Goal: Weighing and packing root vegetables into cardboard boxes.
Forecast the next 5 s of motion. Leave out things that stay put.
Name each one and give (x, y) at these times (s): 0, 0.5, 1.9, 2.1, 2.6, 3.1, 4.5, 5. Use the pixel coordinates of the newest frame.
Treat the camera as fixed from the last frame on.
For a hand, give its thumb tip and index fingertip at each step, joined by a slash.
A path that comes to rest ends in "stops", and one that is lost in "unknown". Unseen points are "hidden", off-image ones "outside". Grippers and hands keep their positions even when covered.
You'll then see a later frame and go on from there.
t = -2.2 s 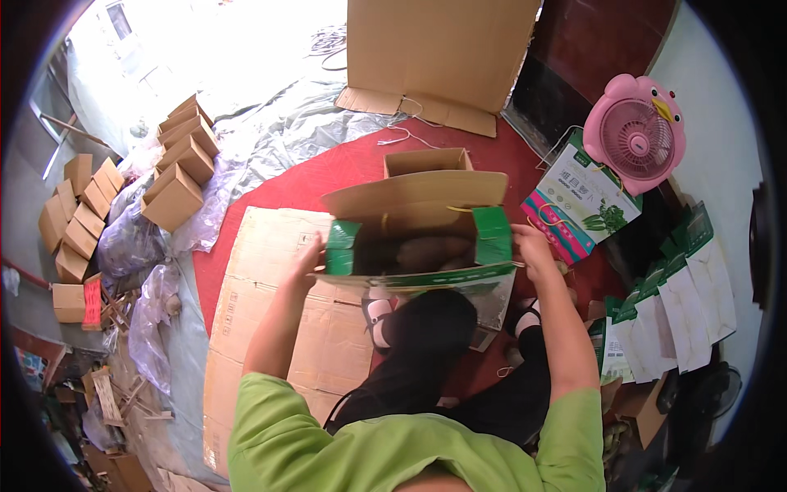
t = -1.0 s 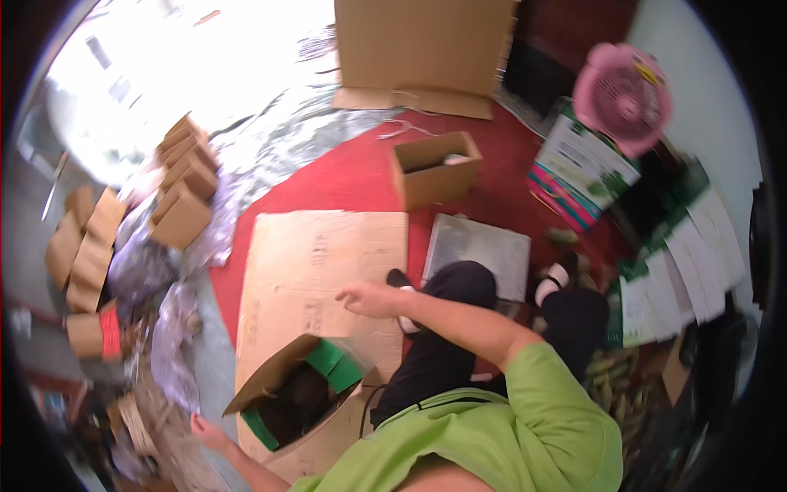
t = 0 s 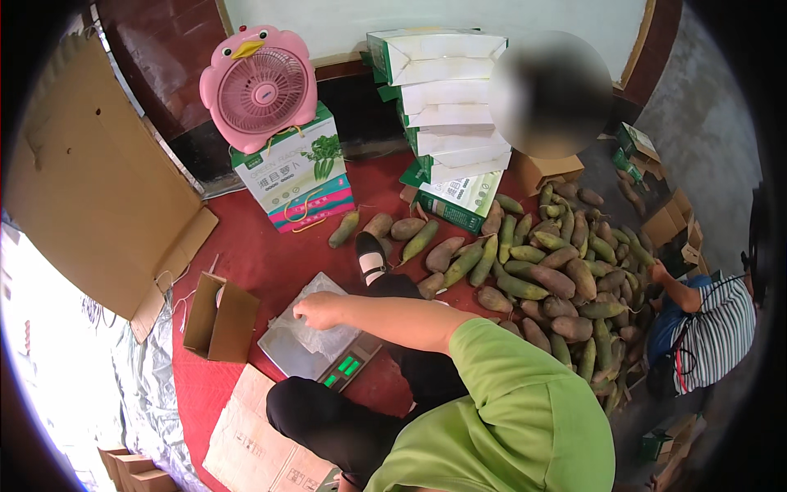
green and white cardboard gift box: (437, 57) (437, 57) (437, 57) (438, 54) (438, 53) (399, 18) (242, 301) (276, 317)
left hand: (314, 431)/(310, 423) (326, 448)/(322, 443) (322, 331)/(322, 319) (319, 333)/(320, 323) (319, 336)/(319, 327) (323, 338)/(323, 331) (216, 361)/(210, 359) (287, 360)/(287, 350)
right hand: (308, 325)/(299, 318) (314, 330)/(305, 322) (387, 86)/(360, 51) (397, 90)/(368, 54) (406, 82)/(378, 57) (401, 13)/outside (305, 216)/(298, 206) (351, 268)/(341, 260)

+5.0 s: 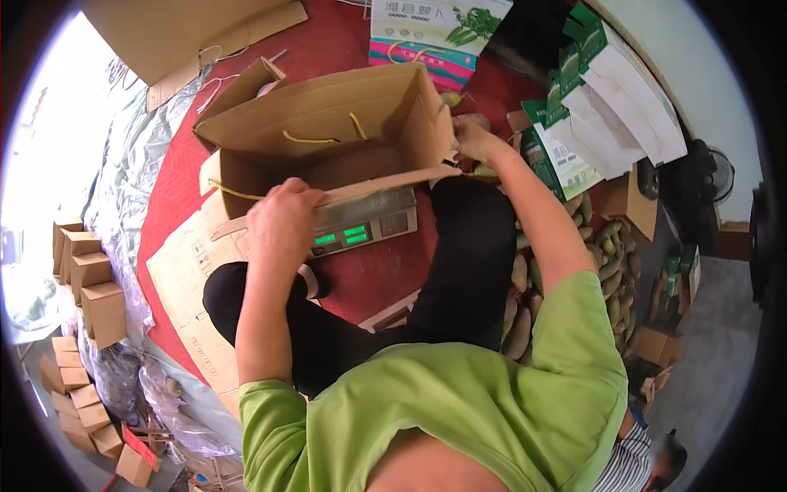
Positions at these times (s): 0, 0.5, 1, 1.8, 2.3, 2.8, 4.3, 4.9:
green and white cardboard gift box: (326, 148) (337, 149) (338, 156) (341, 162) (364, 160) (381, 158) (338, 165) (337, 166)
tapered purple-brown radish: hidden hidden (538, 298) (538, 298) (538, 298) (538, 298) (517, 134) (364, 172)
left hand: (311, 207)/(318, 196) (299, 201)/(312, 191) (255, 193)/(251, 185) (278, 199)/(262, 173) (288, 223)/(285, 187) (280, 214)/(292, 196) (304, 223)/(316, 203) (303, 225)/(317, 208)
right hand: (437, 147)/(428, 130) (483, 187)/(480, 177) (449, 255)/(446, 247) (440, 272)/(441, 267) (440, 275)/(442, 273) (501, 285)/(502, 275) (527, 174)/(531, 127) (378, 188)/(376, 160)

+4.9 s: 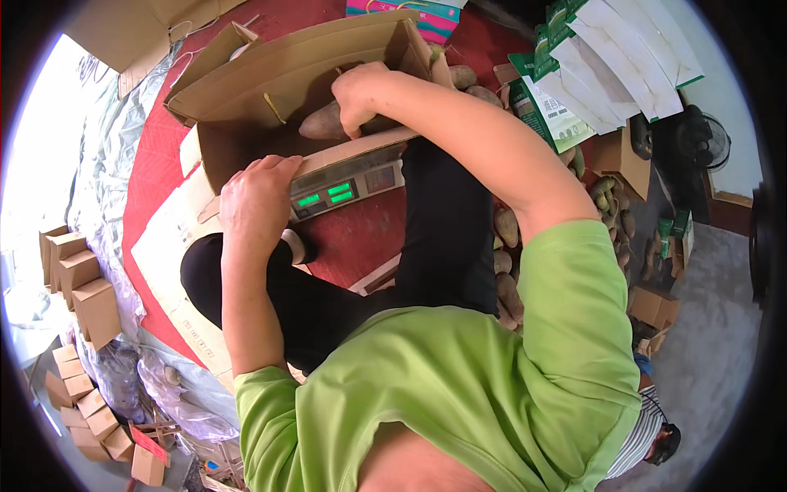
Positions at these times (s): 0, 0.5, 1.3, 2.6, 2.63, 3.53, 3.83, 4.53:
green and white cardboard gift box: (314, 108) (329, 113) (331, 115) (317, 111) (318, 111) (307, 117) (328, 120) (328, 117)
tapered purple-brown radish: (344, 119) hidden hidden (375, 121) stops
right hand: (362, 137)/(358, 109) (360, 103)/(345, 80) (465, 256)/(463, 236) (614, 131)/(632, 109) (632, 129)/(649, 101) (302, 119)/(297, 91) (516, 120)/(510, 107) (496, 299)/(510, 280)

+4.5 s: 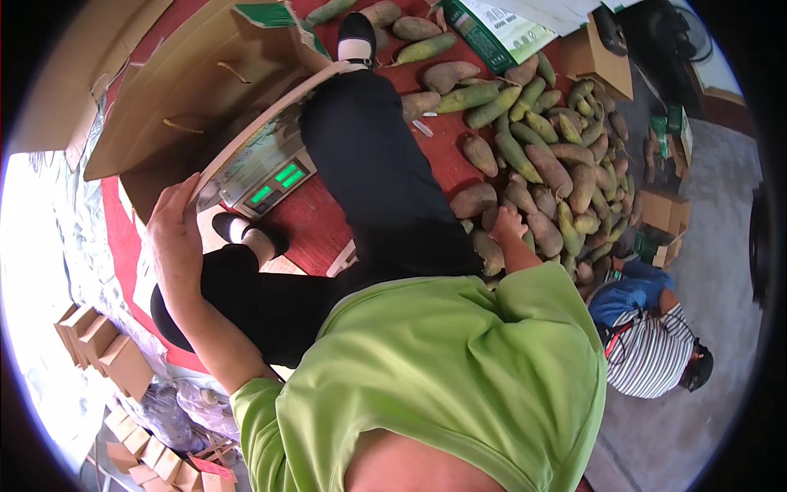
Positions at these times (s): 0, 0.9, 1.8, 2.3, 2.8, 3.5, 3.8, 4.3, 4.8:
green and white cardboard gift box: (215, 123) (199, 119) (217, 117) (218, 110) (211, 106) (205, 118) (201, 125) (191, 134) (197, 130)
long purple-brown radish: hidden outside (269, 85) stops
plump purple-brown radish: (473, 199) (473, 199) (473, 199) (454, 183) (455, 189) (461, 124) (485, 36) (234, 86) (217, 146)
left hand: (185, 202)/(193, 175) (196, 207)/(203, 176) (193, 203)/(200, 174) (186, 199)/(193, 172) (195, 212)/(199, 176) (204, 207)/(201, 173) (206, 207)/(205, 175) (205, 198)/(208, 173) (203, 200)/(208, 172)
right hand: (490, 235)/(501, 212) (431, 13)/outside (361, 31)/outside (454, 183)/(453, 170) (446, 195)/(448, 182) (453, 139)/(471, 114) (489, 47)/(517, 15) (217, 122)/(179, 55) (160, 138)/(135, 105)

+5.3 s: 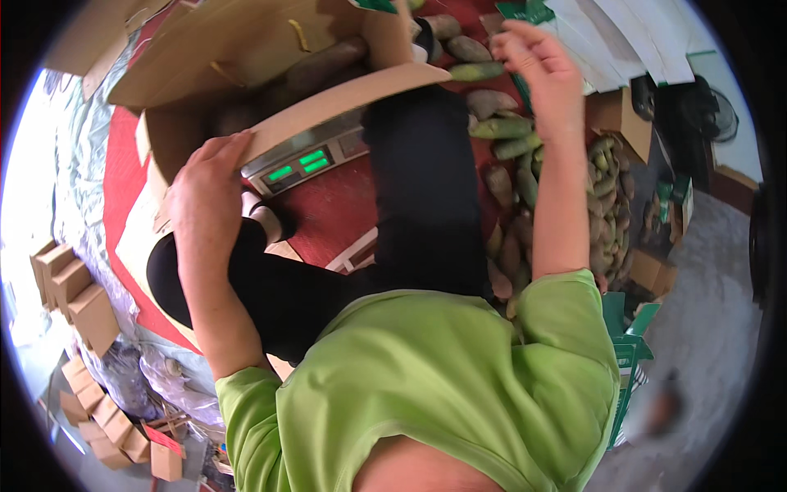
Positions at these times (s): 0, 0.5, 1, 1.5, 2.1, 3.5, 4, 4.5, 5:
green and white cardboard gift box: (277, 84) (290, 76) (286, 77) (281, 75) (271, 72) (278, 95) (273, 91) (281, 92) (298, 77)
long green radish: hidden hidden (494, 232) (481, 215) (503, 171) (271, 79) stops
left hand: (231, 165)/(249, 133) (222, 167)/(241, 132) (221, 167)/(241, 133) (219, 170)/(237, 136) (238, 175)/(249, 136) (232, 155)/(240, 132) (220, 163)/(206, 135) (225, 155)/(204, 131) (223, 145)/(208, 116)
right hand: (510, 45)/(504, 26) (439, 207)/(440, 203) (471, 202)/(479, 193) (489, 206)/(507, 207) (485, 189)/(504, 179) (495, 93)/(501, 79) (470, 206)/(471, 201) (460, 210)/(479, 204) (456, 208)/(467, 207)

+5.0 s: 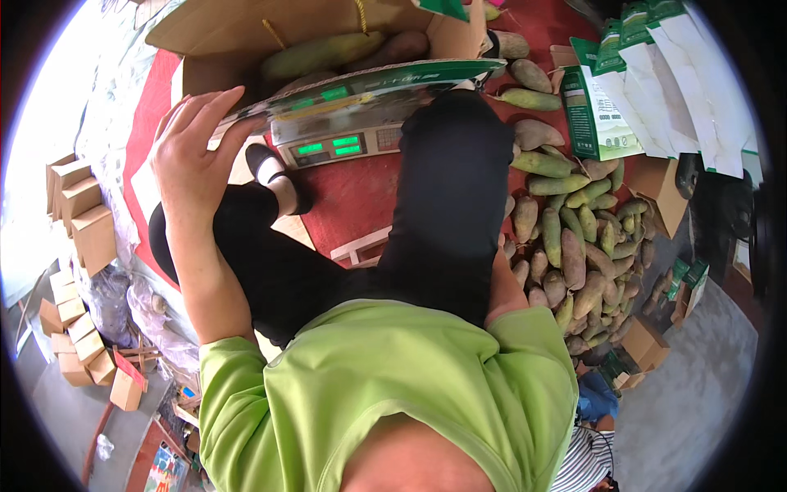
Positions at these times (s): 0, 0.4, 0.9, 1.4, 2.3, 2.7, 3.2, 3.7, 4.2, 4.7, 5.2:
green and white cardboard gift box: (332, 68) (316, 56) (305, 69) (280, 84) (269, 94) (275, 98) (286, 96) (279, 75) (288, 56) (285, 50) (163, 122)
slender reddish-purple radish: (504, 212) (505, 210) (516, 226) (579, 141) hidden hidden hidden (322, 74) (322, 74) (322, 74) hidden
left hand: (241, 126)/(230, 94) (233, 131)/(221, 100) (228, 129)/(214, 102) (233, 132)/(222, 115) (232, 130)/(226, 110) (227, 128)/(217, 99) (241, 126)/(226, 97) (250, 128)/(239, 93) (254, 120)/(247, 114) (244, 124)/(237, 128) (146, 217)/(141, 219)
right hand: (474, 224)/(486, 225) (494, 221)/(500, 225) (523, 215)/(522, 223) (606, 165)/(597, 151) (329, 32)/outside (558, 80)/(560, 68) (506, 187)/(504, 181) (500, 175)/(499, 167) outside outside outside

